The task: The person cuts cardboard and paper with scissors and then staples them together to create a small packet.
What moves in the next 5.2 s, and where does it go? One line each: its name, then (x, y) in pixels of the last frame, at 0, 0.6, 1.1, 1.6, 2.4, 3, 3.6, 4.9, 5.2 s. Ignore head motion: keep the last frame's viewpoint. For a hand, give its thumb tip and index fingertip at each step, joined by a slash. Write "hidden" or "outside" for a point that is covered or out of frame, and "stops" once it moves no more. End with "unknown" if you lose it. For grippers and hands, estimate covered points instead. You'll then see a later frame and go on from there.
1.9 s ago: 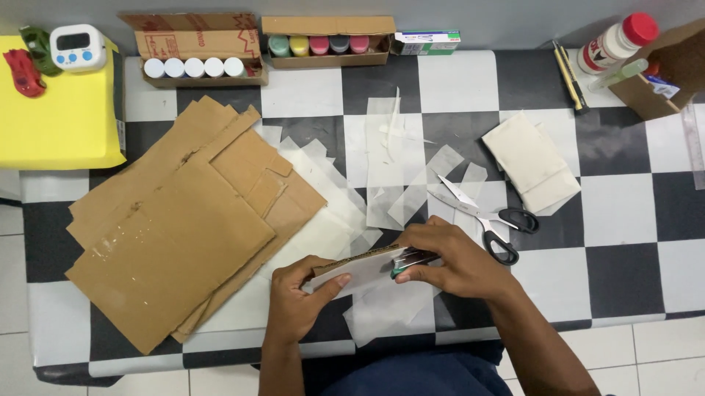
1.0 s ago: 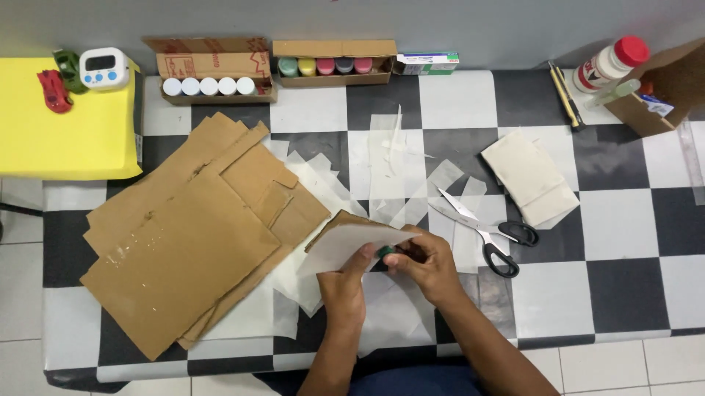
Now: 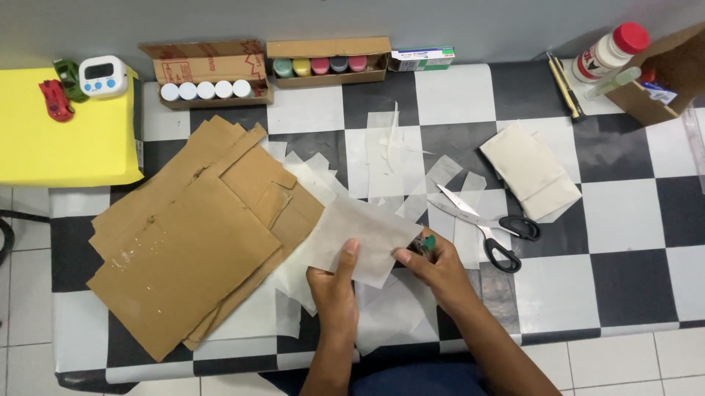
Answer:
cardboard piece covered with translucent white paper: (360, 240) (390, 287) (374, 231) (351, 226) (378, 241) (379, 247) (379, 237) (392, 129) (392, 129)
small green stapler: (424, 244) (439, 265) (449, 241) (412, 257) (406, 273) (407, 276) (404, 268) (390, 166) (391, 166)
left hand: (355, 242)/(342, 223) (389, 285)/(373, 285) (371, 283)/(380, 244) (376, 254)/(360, 235) (392, 269)/(386, 264) (394, 275)/(381, 257) (403, 282)/(390, 254) (369, 161)/(384, 181) (389, 161)/(391, 172)
right hand: (397, 253)/(399, 249) (408, 272)/(408, 269) (416, 235)/(419, 240) (414, 262)/(396, 258) (400, 288)/(399, 253) (398, 293)/(397, 258) (394, 274)/(396, 259) (371, 181)/(372, 179) (375, 181)/(375, 179)

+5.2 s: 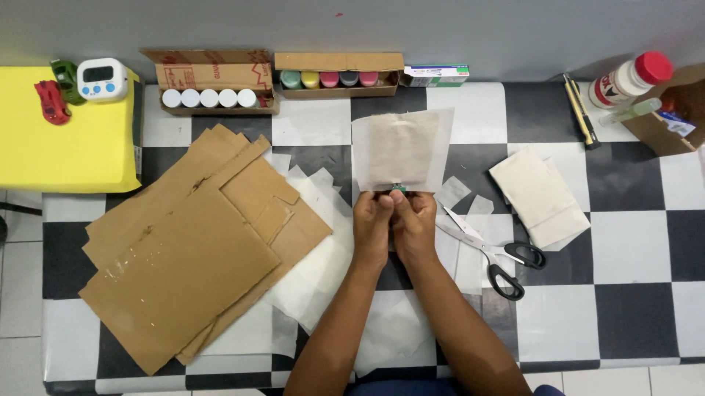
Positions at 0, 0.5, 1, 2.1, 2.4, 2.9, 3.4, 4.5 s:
cardboard piece covered with translucent white paper: (401, 151) (398, 163) (401, 162) (378, 149) (379, 153) (381, 153) (382, 151) (389, 154)
small green stapler: (398, 188) (396, 193) (398, 193) (405, 192) (404, 193) (405, 193) (406, 191) (413, 190)
left hand: (396, 186)/(397, 194) (402, 200)/(397, 192) (406, 198)/(402, 204) (368, 189)/(371, 177) (371, 188)/(372, 175) (368, 188)/(371, 178) (370, 189)/(376, 183) (362, 184)/(358, 179)
right hand: (380, 203)/(380, 199) (384, 208)/(384, 202) (390, 205)/(389, 195) (397, 197)/(400, 175) (396, 198)/(399, 176) (395, 200)/(399, 181) (398, 196)/(401, 182) (408, 192)/(409, 184)

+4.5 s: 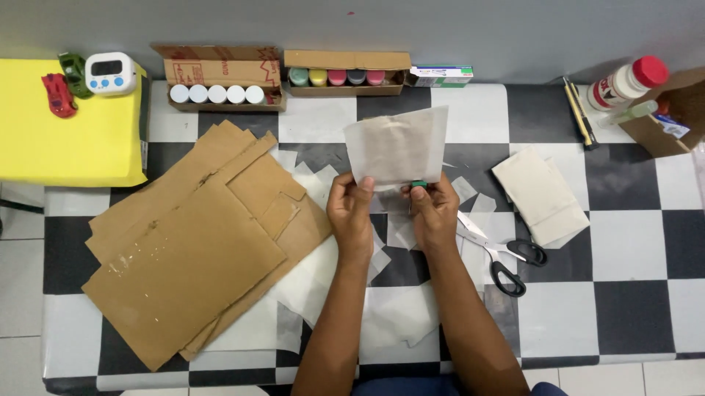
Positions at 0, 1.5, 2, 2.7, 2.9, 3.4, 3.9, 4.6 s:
cardboard piece covered with translucent white paper: (397, 148) (404, 154) (403, 152) (402, 153) (417, 151) (427, 156) (396, 150) (396, 141)
small green stapler: (419, 185) (385, 198) (385, 197) (385, 195) (393, 190) (401, 187) (397, 192) (417, 181)
left hand: (371, 178)/(366, 173) (379, 182)/(374, 187) (380, 179)/(374, 180) (379, 179)/(374, 180) (399, 194)/(391, 173) (417, 194)/(401, 174) (373, 175)/(382, 180) (391, 182)/(377, 203)
right hand: (415, 187)/(415, 179) (378, 205)/(388, 179) (377, 202)/(385, 180) (378, 200)/(386, 179) (387, 192)/(390, 185) (398, 189)/(398, 193) (392, 195)/(396, 179) (409, 186)/(414, 172)

